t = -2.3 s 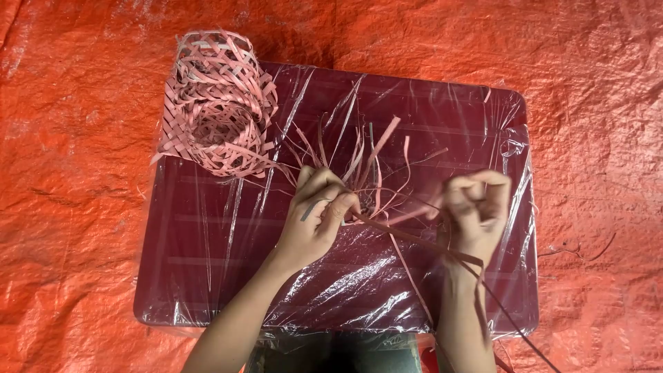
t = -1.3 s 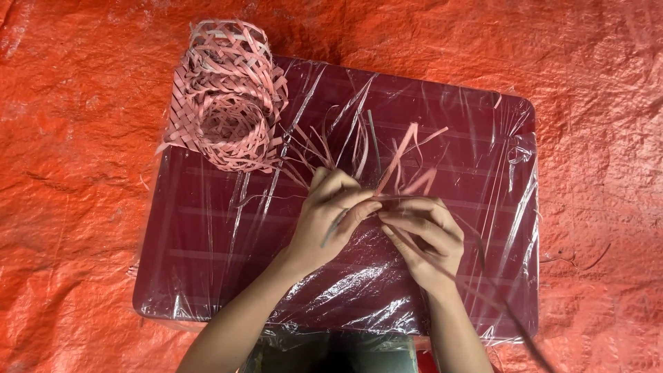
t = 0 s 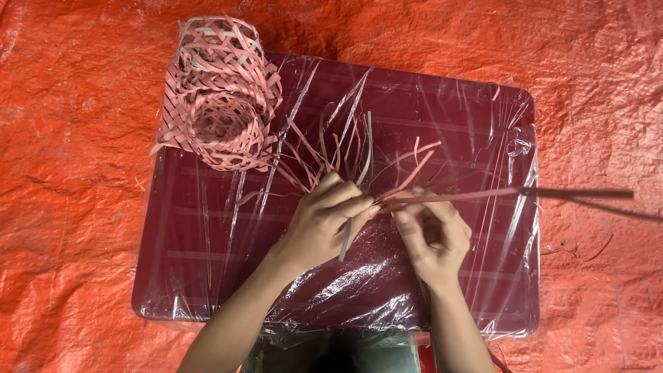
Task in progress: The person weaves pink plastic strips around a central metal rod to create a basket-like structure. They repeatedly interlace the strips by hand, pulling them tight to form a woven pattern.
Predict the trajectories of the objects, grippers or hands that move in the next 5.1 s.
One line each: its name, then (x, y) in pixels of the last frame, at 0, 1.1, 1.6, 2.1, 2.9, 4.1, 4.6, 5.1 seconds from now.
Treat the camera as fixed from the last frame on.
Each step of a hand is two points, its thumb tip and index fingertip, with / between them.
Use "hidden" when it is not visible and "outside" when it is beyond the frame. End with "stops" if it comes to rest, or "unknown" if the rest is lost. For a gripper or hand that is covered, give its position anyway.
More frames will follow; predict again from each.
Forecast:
partly woven pink strip basket: (363, 192) (370, 200) (373, 198) (366, 196) (369, 200) (368, 203) (385, 189) (390, 190)
left hand: (371, 211)/(376, 209) (380, 217)/(381, 210) (380, 212)/(381, 207) (352, 191)/(356, 187) (363, 203)/(370, 202) (346, 202)/(346, 201) (389, 236)/(376, 219) (381, 215)/(387, 192)
right hand: (399, 213)/(414, 196) (501, 202)/(445, 200) (447, 203)/(443, 192) (421, 202)/(437, 177) (400, 203)/(409, 203) (399, 219)/(400, 221) (451, 190)/(449, 196) (446, 189)/(446, 195)

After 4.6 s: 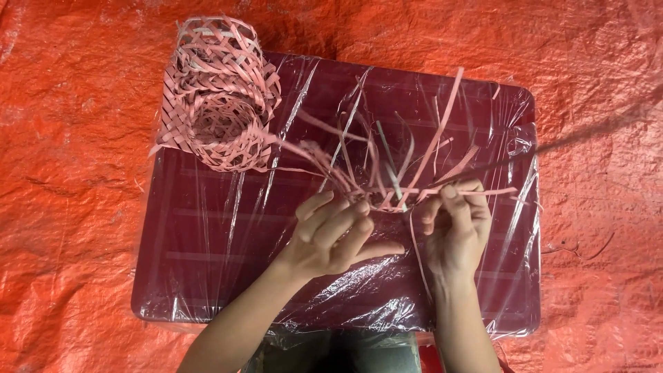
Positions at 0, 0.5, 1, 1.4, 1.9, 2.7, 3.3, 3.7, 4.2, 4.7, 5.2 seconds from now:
left hand: (389, 236)/(377, 219) (381, 215)/(388, 191) (378, 211)/(384, 195) (370, 200)/(379, 192) (374, 214)/(386, 207) (360, 205)/(372, 170) (374, 210)/(381, 213) (376, 212)/(400, 212) (384, 209)/(392, 187) (376, 208)/(394, 198) (370, 207)/(389, 199)
right hand: (451, 190)/(450, 196) (446, 189)/(446, 195) (444, 187)/(444, 194) (429, 199)/(453, 196) (395, 207)/(403, 196) (372, 211)/(371, 213) (387, 203)/(385, 200) (376, 207)/(381, 205) (414, 196)/(418, 196) (406, 199)/(411, 201) (411, 203)/(414, 203)

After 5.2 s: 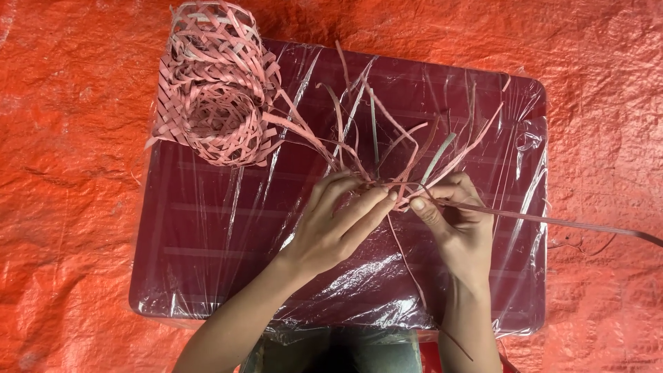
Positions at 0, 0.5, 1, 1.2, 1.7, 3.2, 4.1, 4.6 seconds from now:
partly woven pink strip basket: (394, 179) (397, 182) (405, 182) (432, 176) (400, 198) (385, 178) (383, 181) (391, 178)
left hand: (373, 205)/(393, 198) (377, 203)/(395, 197) (367, 193)/(358, 163) (382, 201)/(358, 147) (353, 170)/(355, 166) (387, 212)/(400, 186) (379, 214)/(383, 202) (385, 212)/(396, 190)
right hand: (416, 201)/(419, 202) (406, 202)/(410, 200) (441, 191)/(444, 192) (456, 200)/(464, 196) (433, 221)/(454, 196) (403, 201)/(412, 196) (394, 200)/(397, 201) (395, 201)/(390, 199)

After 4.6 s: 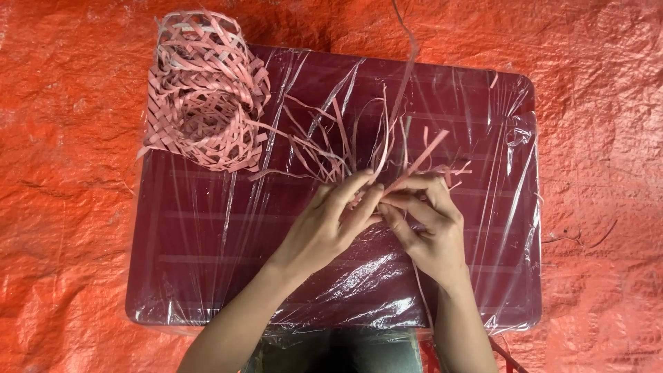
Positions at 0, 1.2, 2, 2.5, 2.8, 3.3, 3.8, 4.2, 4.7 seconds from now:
partly woven pink strip basket: (378, 178) (376, 178) (381, 186) (382, 186) (381, 187) (392, 182) (394, 184) (386, 188) (384, 191)
left hand: (375, 212)/(383, 190) (377, 211)/(386, 188) (372, 212)/(383, 196) (363, 209)/(379, 200) (363, 208)/(377, 201) (284, 185)/(279, 168) (390, 223)/(382, 185) (379, 216)/(371, 182) (379, 212)/(372, 183)
right hand: (382, 201)/(377, 199) (377, 214)/(383, 196) (386, 215)/(399, 197) (386, 216)/(398, 199) (385, 216)/(398, 201) (420, 205)/(443, 186) (408, 209)/(433, 189) (395, 214)/(410, 184) (393, 214)/(392, 201)

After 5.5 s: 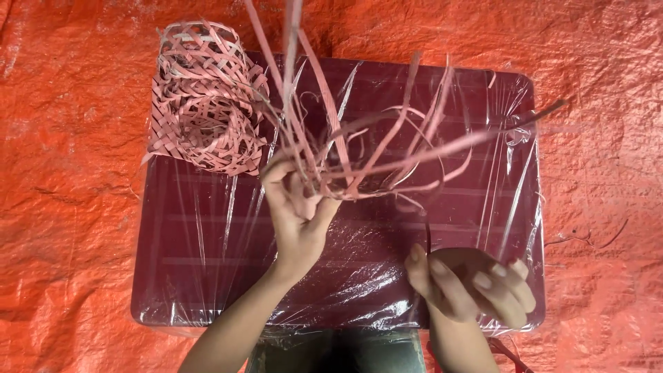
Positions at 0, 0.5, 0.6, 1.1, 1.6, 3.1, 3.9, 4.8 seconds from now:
partly woven pink strip basket: (350, 176) (360, 192) (365, 190) (383, 200) (370, 191) (365, 185) (366, 192) (368, 196)
left hand: (336, 194)/(300, 165) (344, 199)/(301, 178) (357, 205)/(318, 185) (376, 217)/(326, 176) (385, 225)/(354, 182) (375, 235)/(387, 213) (381, 238)/(387, 249) (363, 218)/(379, 214)
right hand: (446, 246)/(419, 257) (390, 205)/(416, 177) (386, 210)/(422, 184) (429, 195)/(433, 192) (401, 193)/(405, 197) (391, 205)/(378, 199) (378, 213)/(382, 209) (375, 216)/(377, 217)

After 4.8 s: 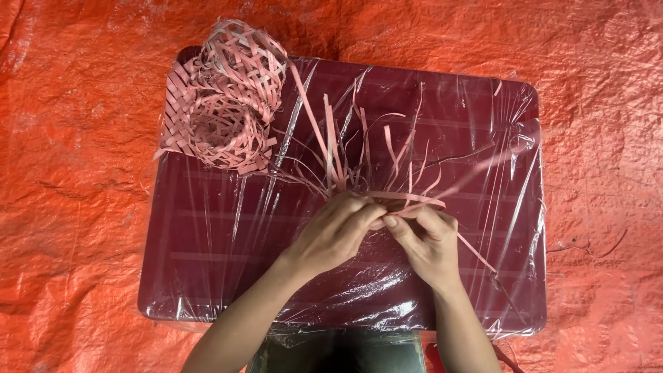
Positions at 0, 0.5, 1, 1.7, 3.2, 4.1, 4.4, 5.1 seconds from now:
partly woven pink strip basket: (375, 195) (361, 183) (351, 178) (374, 190) (367, 191) (356, 196) (360, 205) (372, 197)
left hand: (369, 217)/(386, 213) (356, 203)/(375, 195) (342, 190)/(350, 179) (367, 226)/(382, 224) (376, 213)/(370, 203) (345, 200)/(349, 194) (340, 211)/(343, 202) (364, 210)/(373, 206)
right hand: (381, 215)/(383, 216) (372, 228)/(361, 220) (388, 228)/(377, 221) (394, 218)/(403, 202) (392, 209)/(392, 204) (430, 219)/(494, 227) (406, 247)/(407, 253) (393, 211)/(379, 202)

